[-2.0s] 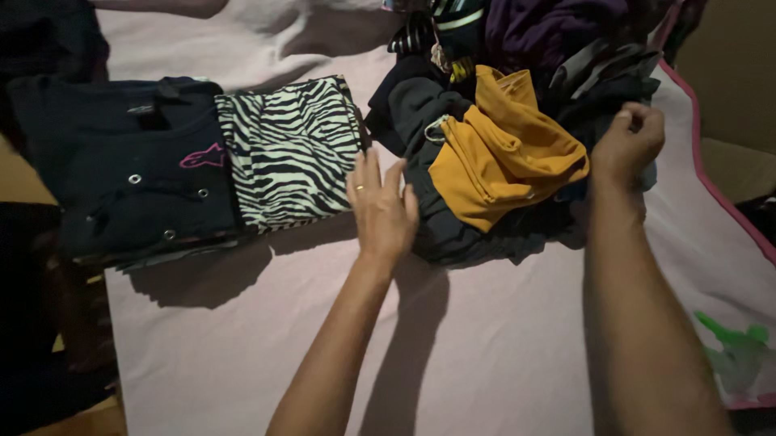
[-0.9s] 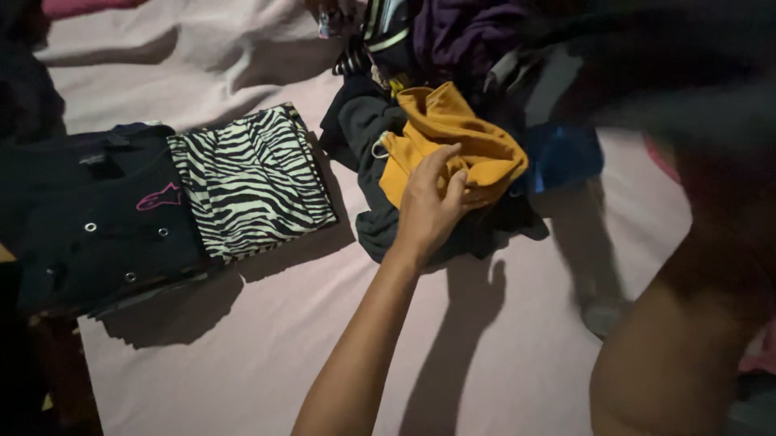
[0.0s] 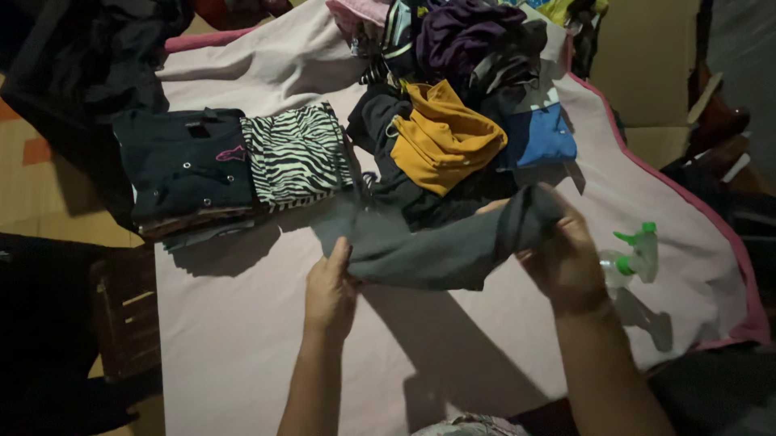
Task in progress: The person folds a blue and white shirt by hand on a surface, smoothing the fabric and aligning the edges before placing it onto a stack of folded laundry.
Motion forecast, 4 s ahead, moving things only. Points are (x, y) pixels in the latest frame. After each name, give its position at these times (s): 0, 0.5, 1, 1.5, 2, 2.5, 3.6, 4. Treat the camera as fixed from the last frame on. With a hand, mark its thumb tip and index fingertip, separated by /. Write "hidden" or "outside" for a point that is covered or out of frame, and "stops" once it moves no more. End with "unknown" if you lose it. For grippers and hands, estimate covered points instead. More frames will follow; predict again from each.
dark gray strappy top: (430, 248) (424, 298) (430, 235) (445, 116) (432, 123) (435, 130) (439, 156) (439, 156)
blue and white shirt: (542, 131) (542, 131) (542, 131) (542, 131) (553, 125) (552, 120) (420, 330) (399, 351)
left hand: (338, 244)/(357, 241) (344, 285)/(368, 303) (436, 219)/(449, 238) (496, 143)/(498, 139) (489, 149)/(488, 142) (491, 150)/(486, 128) (330, 358)/(336, 356) (417, 395)/(384, 325)
right hand: (544, 220)/(512, 219) (522, 257)/(509, 243) (462, 227)/(458, 217) (510, 151)/(515, 143) (513, 124)/(515, 101) (517, 132)/(523, 115) (581, 233)/(570, 224) (486, 367)/(478, 361)

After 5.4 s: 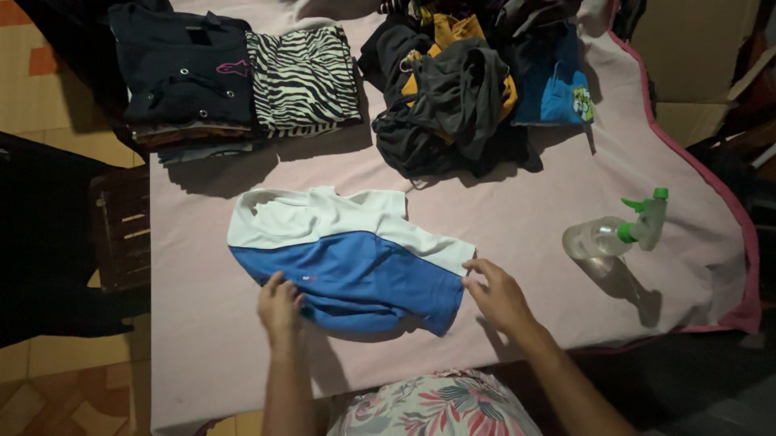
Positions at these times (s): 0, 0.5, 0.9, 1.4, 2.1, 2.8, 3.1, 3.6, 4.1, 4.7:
blue and white shirt: (354, 260) (355, 251) (336, 250) (349, 254) (389, 210) (429, 213) (410, 228) (380, 258) (380, 265) (374, 245)
left hand: (287, 284)/(281, 272) (351, 260)/(350, 261) (357, 257)/(355, 265) (360, 293)/(371, 285) (225, 282)/(242, 238) (341, 299)/(348, 282) (283, 338)/(296, 288) (261, 356)/(277, 303) (262, 371)/(287, 316) (250, 272)/(266, 259)
right hand: (466, 281)/(467, 266) (395, 275)/(396, 268) (413, 254)/(413, 253) (399, 304)/(398, 266) (505, 237)/(512, 206) (424, 272)/(415, 279) (451, 246)/(435, 243) (455, 285)/(440, 290) (443, 278)/(443, 270) (478, 230)/(476, 231)

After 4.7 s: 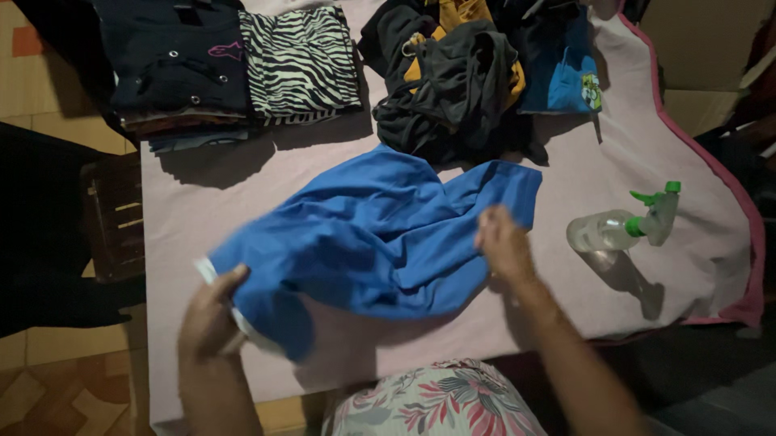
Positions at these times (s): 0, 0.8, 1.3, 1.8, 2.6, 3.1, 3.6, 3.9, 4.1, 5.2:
blue and white shirt: (376, 236) (366, 224) (376, 224) (370, 241) (380, 232) (390, 190) (392, 159) (398, 184) (403, 185) (399, 214)
left hand: (244, 264)/(261, 250) (325, 245)/(311, 211) (356, 252)/(354, 244) (366, 327)/(345, 291) (300, 279)/(265, 245) (262, 210)/(257, 197) (287, 246)/(295, 226) (303, 281)/(311, 268) (301, 291)/(308, 275) (325, 325)/(336, 311)
right hand: (483, 220)/(480, 222) (409, 258)/(409, 251) (388, 258)/(383, 239) (467, 295)/(456, 277) (472, 246)/(522, 214) (509, 154)/(525, 159) (489, 205)/(512, 201) (488, 280)/(494, 268) (525, 264)/(523, 253) (556, 270)/(548, 260)

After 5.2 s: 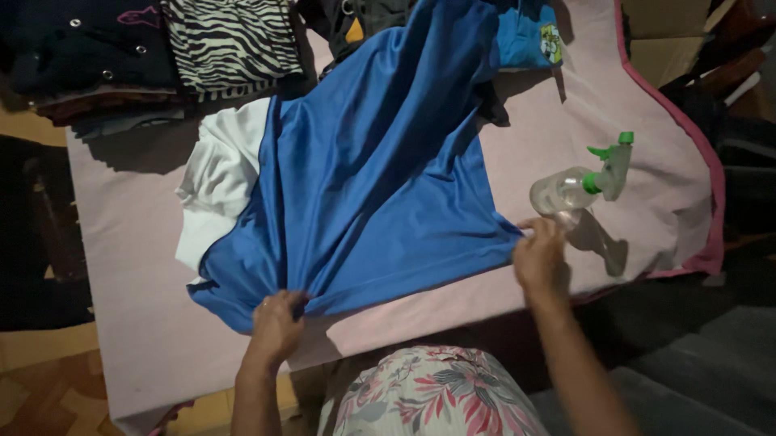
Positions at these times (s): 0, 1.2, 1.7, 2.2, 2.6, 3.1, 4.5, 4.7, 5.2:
blue and white shirt: (364, 194) (352, 190) (342, 192) (347, 191) (356, 190) (367, 185) (360, 198) stops
left hand: (294, 314)/(305, 299) (203, 242)/(183, 243) (181, 271)/(128, 273) (232, 186)/(203, 169) (315, 152)/(293, 113) (292, 132)/(275, 113) (356, 305)/(355, 287) (345, 313)/(350, 299) (305, 293)/(301, 286)
right hand: (529, 242)/(520, 232) (341, 265)/(342, 205) (344, 267)/(346, 210) (451, 168)/(454, 164) (462, 146)/(485, 135) (500, 136)/(514, 134) (549, 262)/(542, 252) (548, 285)/(541, 271) (539, 233)/(543, 226)

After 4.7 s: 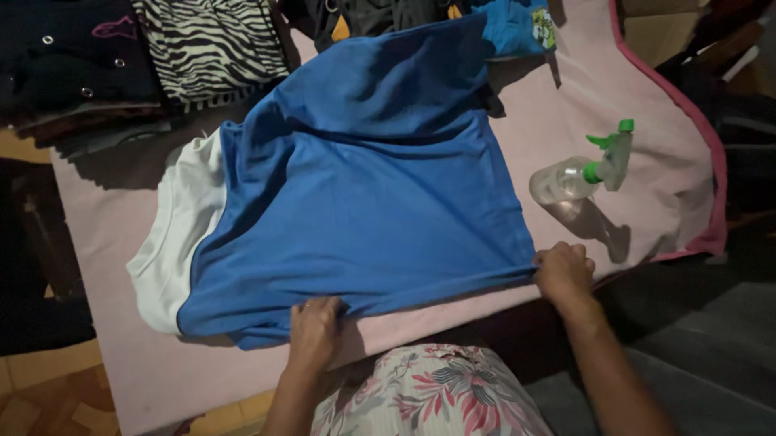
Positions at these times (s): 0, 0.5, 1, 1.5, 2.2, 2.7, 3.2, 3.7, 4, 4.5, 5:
blue and white shirt: (346, 200) (346, 196) (341, 187) (337, 183) (324, 179) (341, 167) (331, 172) (342, 173) (345, 178) (363, 186) (359, 192)
left hand: (337, 319)/(341, 305) (294, 302)/(289, 294) (283, 231)/(274, 227) (221, 263)/(219, 257) (175, 328)/(148, 293) (143, 284)/(139, 276) (142, 285)/(141, 277) (143, 306)/(132, 309) (197, 292)/(215, 297) (219, 304)/(213, 307) (206, 306)/(158, 318)
right hand: (544, 274)/(536, 260) (532, 222)/(536, 214) (515, 162)/(522, 159) (401, 203)/(400, 196) (251, 301)/(230, 285) (247, 177)/(248, 162) (311, 264)/(310, 253) (408, 242)/(415, 231) (494, 238)/(492, 236) (539, 211)/(538, 213) (505, 218)/(521, 207)

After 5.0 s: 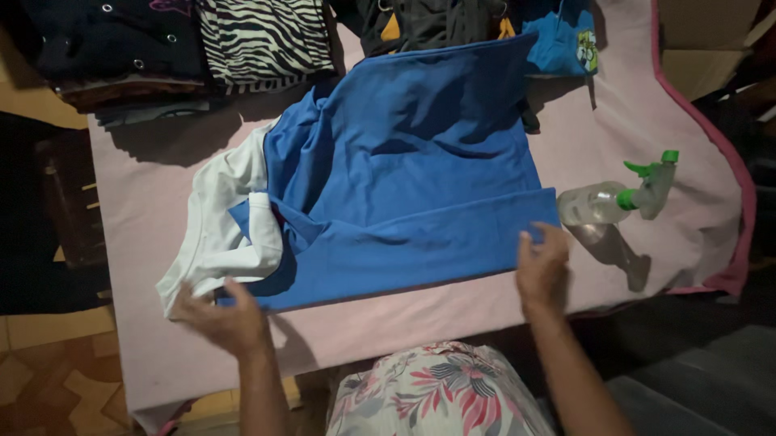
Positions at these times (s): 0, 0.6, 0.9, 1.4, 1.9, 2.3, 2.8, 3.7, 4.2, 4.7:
blue and white shirt: (382, 194) (377, 195) (371, 193) (366, 192) (367, 187) (364, 186) (367, 189) (372, 194) stops
left hand: (221, 286)/(174, 291) (249, 247)/(236, 246) (233, 255)/(226, 258) (216, 263)/(234, 250) (185, 256)/(167, 233) (209, 299)/(198, 298) (200, 297)/(176, 300) (231, 192)/(207, 189) (192, 218)/(191, 215) (184, 250)/(191, 241)
right hand: (524, 237)/(541, 228) (407, 223)/(410, 218) (397, 215)/(400, 203) (297, 215)/(304, 197) (304, 202)/(311, 181) (313, 316)/(312, 299) (326, 300)/(311, 292) (277, 215)/(288, 185) (321, 204)/(323, 198) (349, 216)/(338, 212)

